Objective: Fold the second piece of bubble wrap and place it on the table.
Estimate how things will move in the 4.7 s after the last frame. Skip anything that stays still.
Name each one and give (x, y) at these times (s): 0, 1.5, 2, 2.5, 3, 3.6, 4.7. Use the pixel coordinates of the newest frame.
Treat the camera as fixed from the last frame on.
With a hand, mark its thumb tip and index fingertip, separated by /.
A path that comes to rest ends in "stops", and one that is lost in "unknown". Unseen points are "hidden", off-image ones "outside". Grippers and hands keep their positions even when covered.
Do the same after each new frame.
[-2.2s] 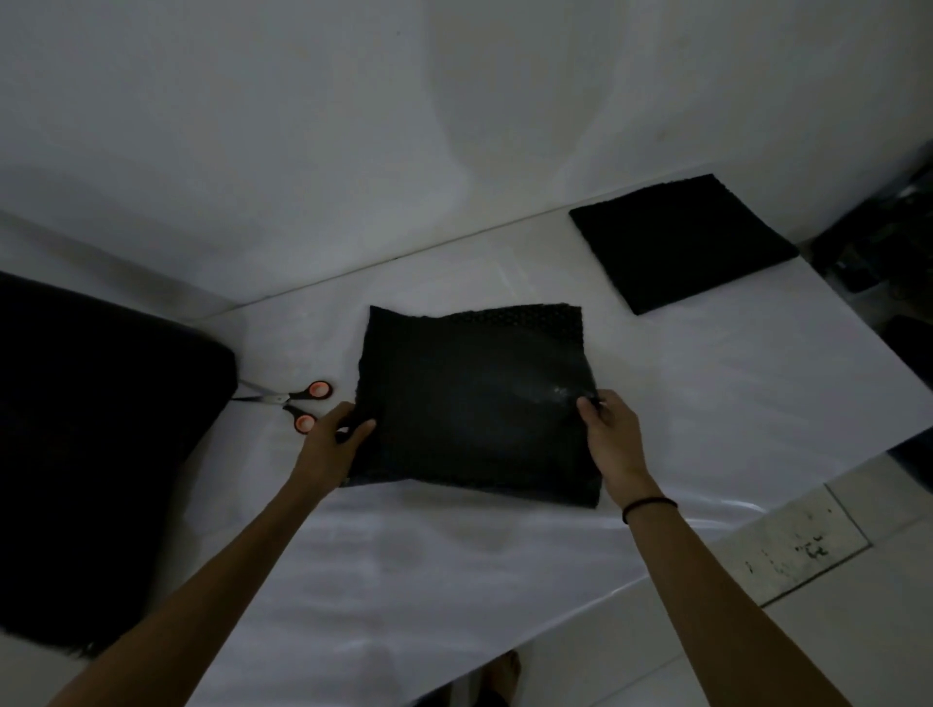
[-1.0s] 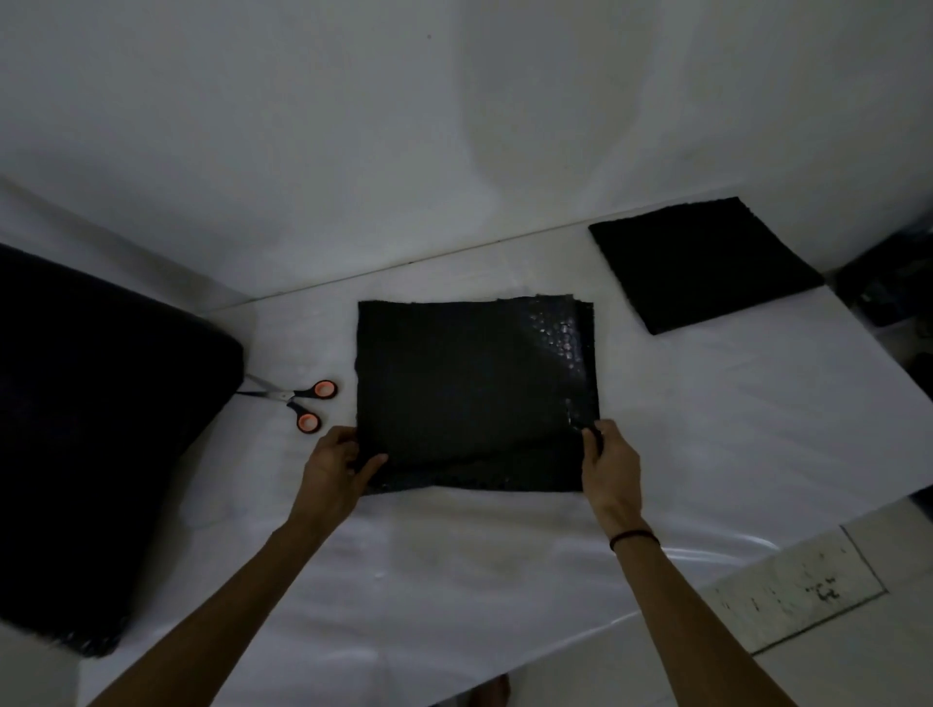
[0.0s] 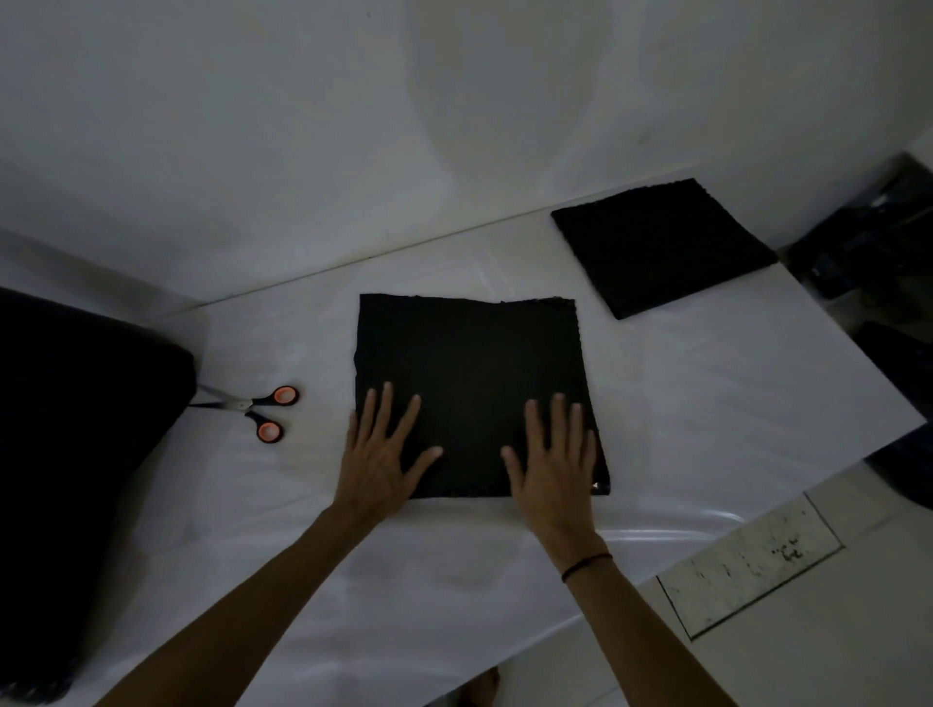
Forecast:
black bubble wrap sheet: (474, 391) (590, 322) (605, 260) (605, 293) (627, 243) (619, 290) (623, 256)
left hand: (433, 446)/(408, 396) (575, 329)/(572, 349) (630, 331)/(570, 339) (595, 299)/(578, 301) (609, 230)/(601, 231) (616, 266)/(591, 259) (528, 359)/(496, 338)
right hand: (506, 454)/(535, 412) (729, 274)/(720, 260) (746, 203)/(729, 194) (749, 230)/(744, 238) (764, 244)/(766, 242) (764, 256)/(773, 258) (631, 339)/(641, 307)

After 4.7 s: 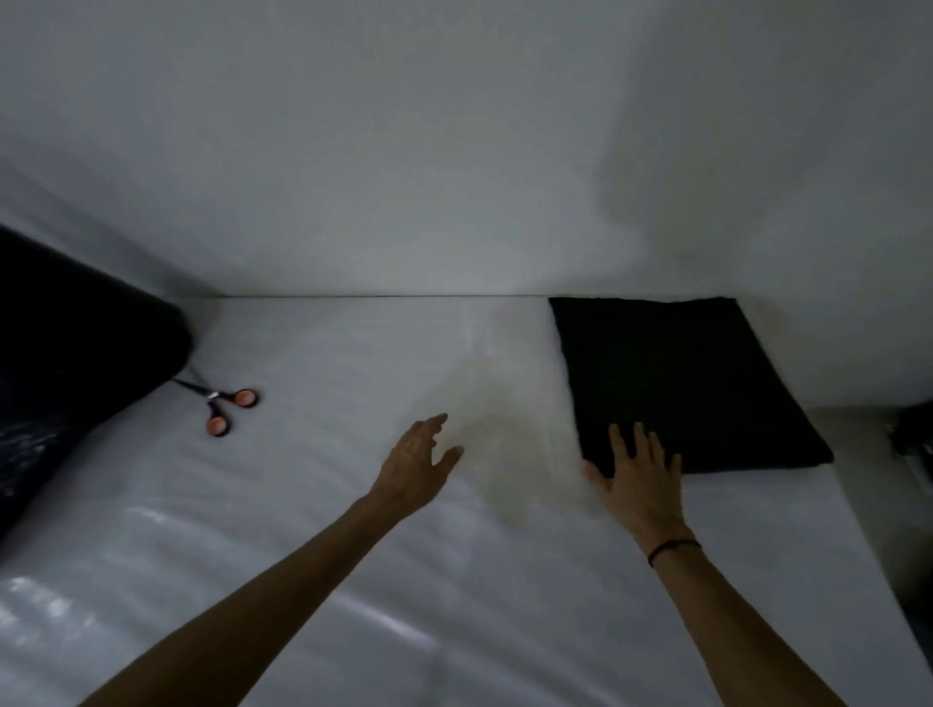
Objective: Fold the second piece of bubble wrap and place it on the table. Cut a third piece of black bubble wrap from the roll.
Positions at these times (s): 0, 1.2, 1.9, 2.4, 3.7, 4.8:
black bubble wrap roll: (73, 343) outside outside outside outside outside
orange and black scissors: (216, 399) (192, 393) (230, 410) outside outside outside
left hand: (459, 446)/(442, 413) outside outside outside outside outside
right hand: (588, 462)/(619, 430) (180, 415)/(190, 385) (182, 439)/(224, 412) outside outside outside

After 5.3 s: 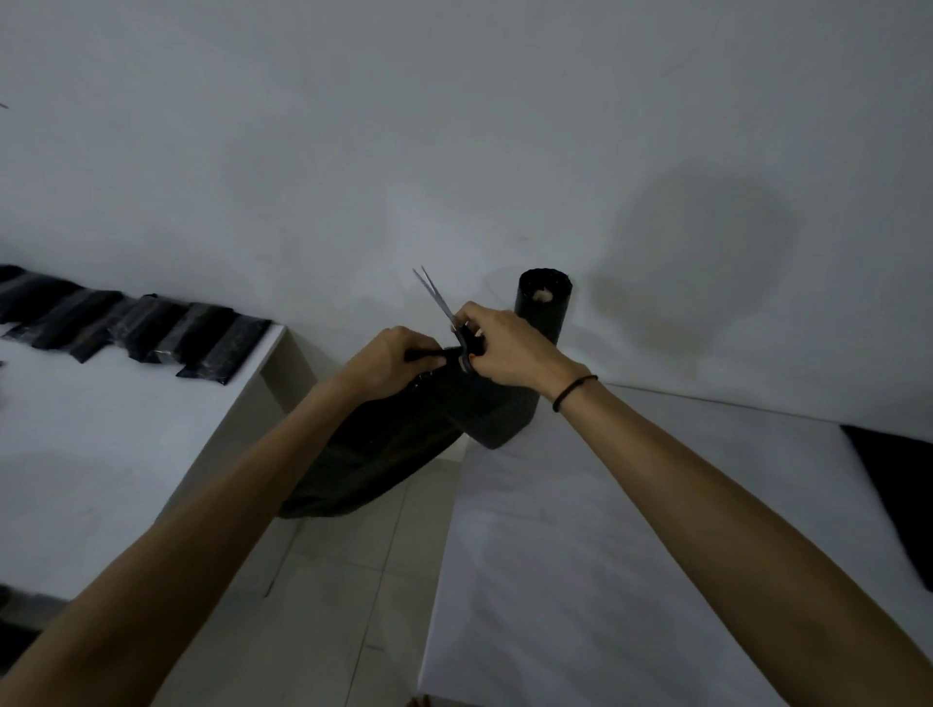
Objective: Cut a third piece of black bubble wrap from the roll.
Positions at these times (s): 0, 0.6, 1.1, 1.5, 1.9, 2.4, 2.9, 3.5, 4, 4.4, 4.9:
black bubble wrap roll: (518, 379) (481, 394) (481, 399) (493, 350) (494, 336) (503, 325) (490, 296) (506, 272) (534, 255) (520, 279) (520, 300)
orange and black scissors: (453, 321) (454, 316) (465, 315) (468, 421) (498, 387) (548, 357) (524, 377) (535, 307) (513, 266) (516, 331) (525, 485)
left hand: (438, 361)/(435, 371) (344, 384)/(344, 371) (390, 341)/(387, 353) (402, 323)/(402, 336) (428, 269)/(428, 285) (477, 246)/(471, 265) (443, 221)/(446, 242) (471, 205)/(447, 210) (475, 419)/(455, 369) (442, 399)/(448, 371) (490, 409)/(489, 356)
right hand: (476, 358)/(462, 328) (475, 343)/(460, 319) (458, 349)/(471, 329) (444, 461)/(464, 433) (484, 416)/(497, 395) (533, 397)/(548, 367) (470, 412)/(510, 387) (500, 335)/(520, 327) (479, 296)/(497, 290) (472, 352)/(495, 357) (486, 522)/(503, 517)

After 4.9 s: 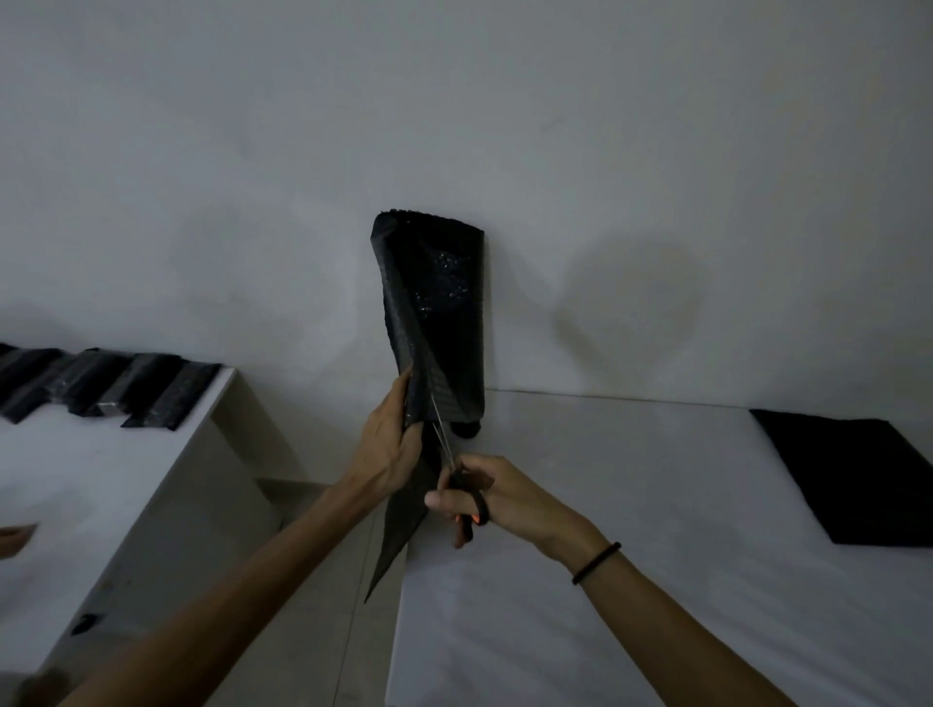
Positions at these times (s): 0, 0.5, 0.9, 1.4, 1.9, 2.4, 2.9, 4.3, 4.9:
black bubble wrap roll: (442, 313) (436, 328) (433, 337) (423, 328) (415, 327) (402, 329) (401, 334) (386, 341) (380, 317)
orange and black scissors: (453, 466) (452, 451) (446, 454) (432, 432) (410, 419) (379, 418) (369, 402) (345, 399) (330, 389)
left hand: (423, 409)/(420, 365) (425, 424)/(418, 377) (434, 435)/(400, 384) (419, 433)/(396, 388) (391, 452)/(382, 402) (368, 455)/(356, 408) (361, 467)/(359, 426) (316, 440)/(318, 419) (311, 264)/(304, 267)
right hand: (420, 500)/(437, 499) (420, 477)/(440, 477) (409, 461)/(427, 475) (397, 453)/(415, 457) (375, 432)/(403, 430) (337, 438)/(373, 428) (323, 419)/(365, 410) (309, 429)/(348, 397) (294, 412)/(340, 390)

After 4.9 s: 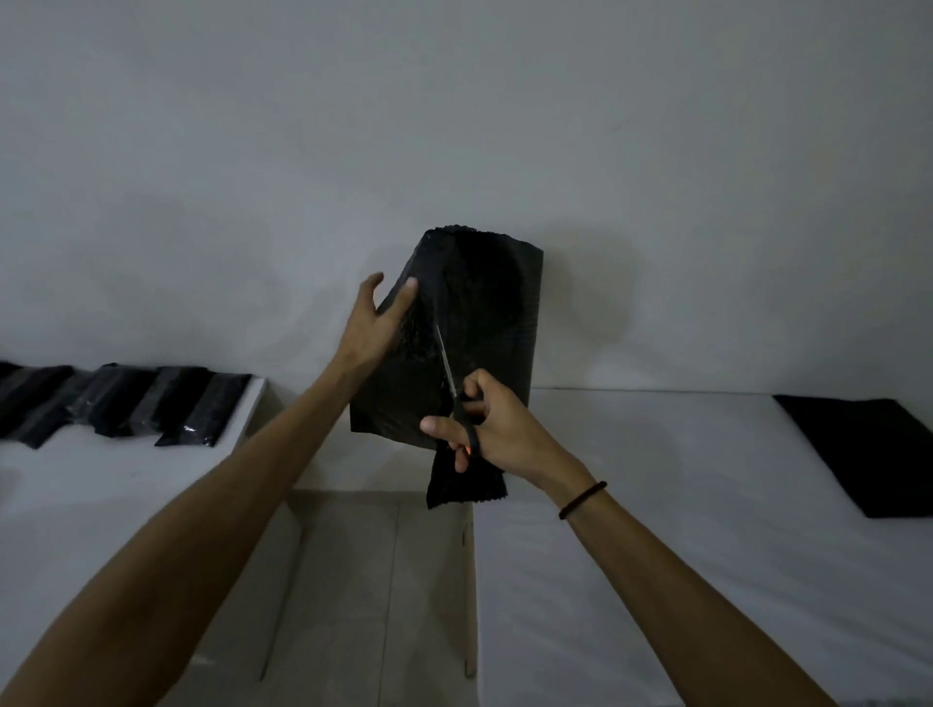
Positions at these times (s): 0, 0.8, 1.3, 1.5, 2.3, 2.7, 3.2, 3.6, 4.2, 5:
black bubble wrap roll: (478, 324) (473, 327) (478, 321) (479, 321) (476, 314) (476, 311) (475, 308) (478, 307) (480, 306) (516, 379)
orange and black scissors: (456, 399) (449, 381) (450, 369) (448, 361) (438, 335) (429, 331) (421, 323) (411, 305) (398, 277) (434, 296)
left hand: (412, 272)/(387, 273) (411, 241)/(413, 272) (400, 239)/(407, 268) (408, 245)/(413, 278) (396, 252)/(394, 279) (392, 249)/(394, 278) (389, 245)/(396, 273) (384, 252)/(383, 287) (377, 259)/(378, 296) (402, 287)/(393, 319)
right hand: (425, 425)/(464, 400) (425, 406)/(460, 384) (425, 401)/(464, 370) (418, 388)/(457, 365) (408, 361)/(444, 340) (402, 349)/(432, 332) (391, 348)/(430, 329) (385, 324)/(412, 308) (371, 299)/(406, 287) (411, 346)/(448, 314)

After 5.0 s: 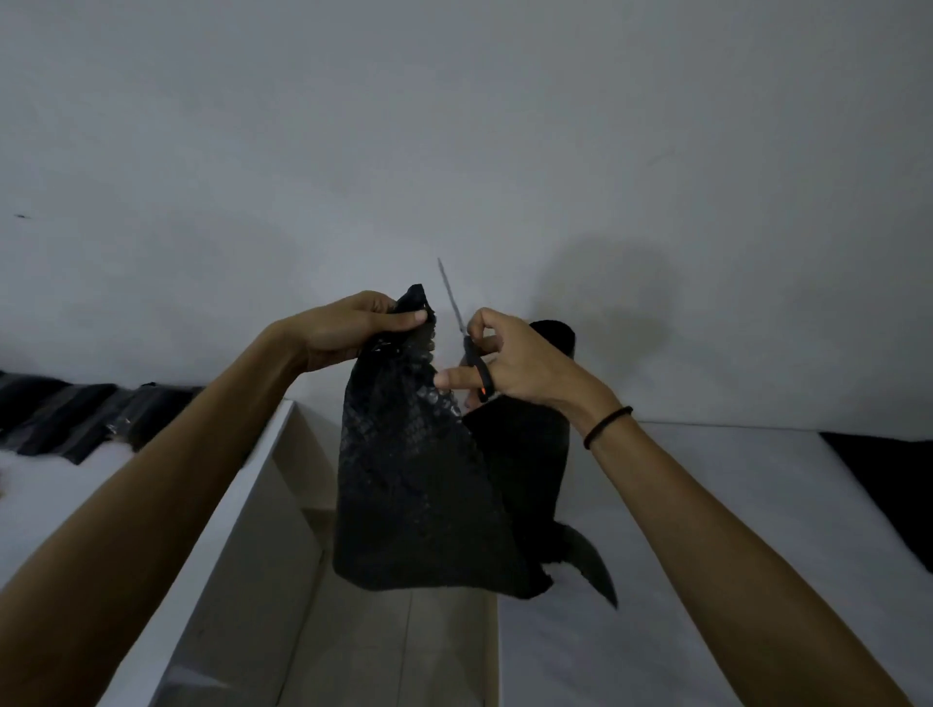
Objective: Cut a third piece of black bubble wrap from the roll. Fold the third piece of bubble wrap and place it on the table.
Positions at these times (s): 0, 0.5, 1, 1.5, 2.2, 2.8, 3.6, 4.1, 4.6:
orange and black scissors: (466, 338) (612, 532) (626, 532) (636, 543) (637, 499) (660, 511) stops
black bubble wrap sheet: (423, 474) (487, 569) (544, 573) (549, 568) (561, 564) (604, 555) (839, 612) outside outside
left hand: (434, 327)/(424, 360) (549, 445)/(531, 464) (583, 469)/(569, 489) (584, 469)/(565, 488) (595, 472)/(580, 491) (625, 414)/(619, 437) (823, 372)/(811, 373) outside outside
right hand: (442, 390)/(480, 356) (598, 571)/(618, 551) (625, 549)/(634, 544) (640, 564)/(656, 559) (650, 515)/(647, 513) (639, 512)/(623, 501) outside outside outside

